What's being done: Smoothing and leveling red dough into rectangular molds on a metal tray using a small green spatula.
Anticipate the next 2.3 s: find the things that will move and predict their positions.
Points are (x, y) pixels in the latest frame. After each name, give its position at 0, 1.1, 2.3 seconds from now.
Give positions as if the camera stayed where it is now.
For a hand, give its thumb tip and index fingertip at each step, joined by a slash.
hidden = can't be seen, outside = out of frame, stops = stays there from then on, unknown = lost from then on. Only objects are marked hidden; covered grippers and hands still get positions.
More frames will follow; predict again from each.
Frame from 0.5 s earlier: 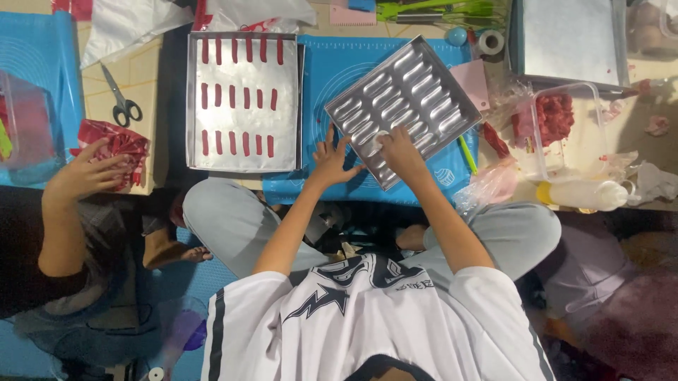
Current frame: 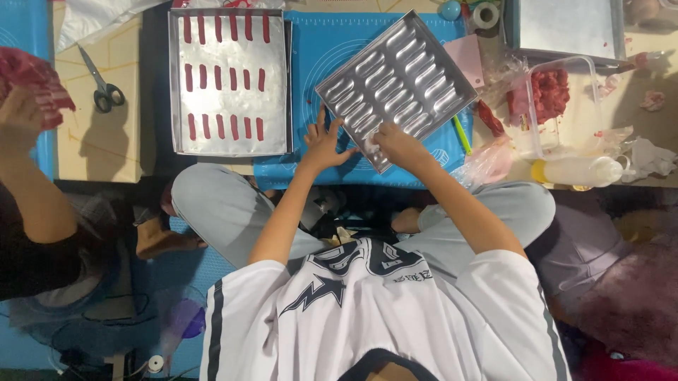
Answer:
metal mold tray with oblong cavities: (396, 90) (394, 92) (403, 73)
small crumpled white tissue: (372, 145) (401, 134) (425, 91)
left hand: (359, 147)/(341, 121) (361, 147)/(341, 123) (348, 103)/(347, 84)
right hand: (383, 148)/(379, 142) (403, 143)/(402, 136) (433, 98)/(431, 87)

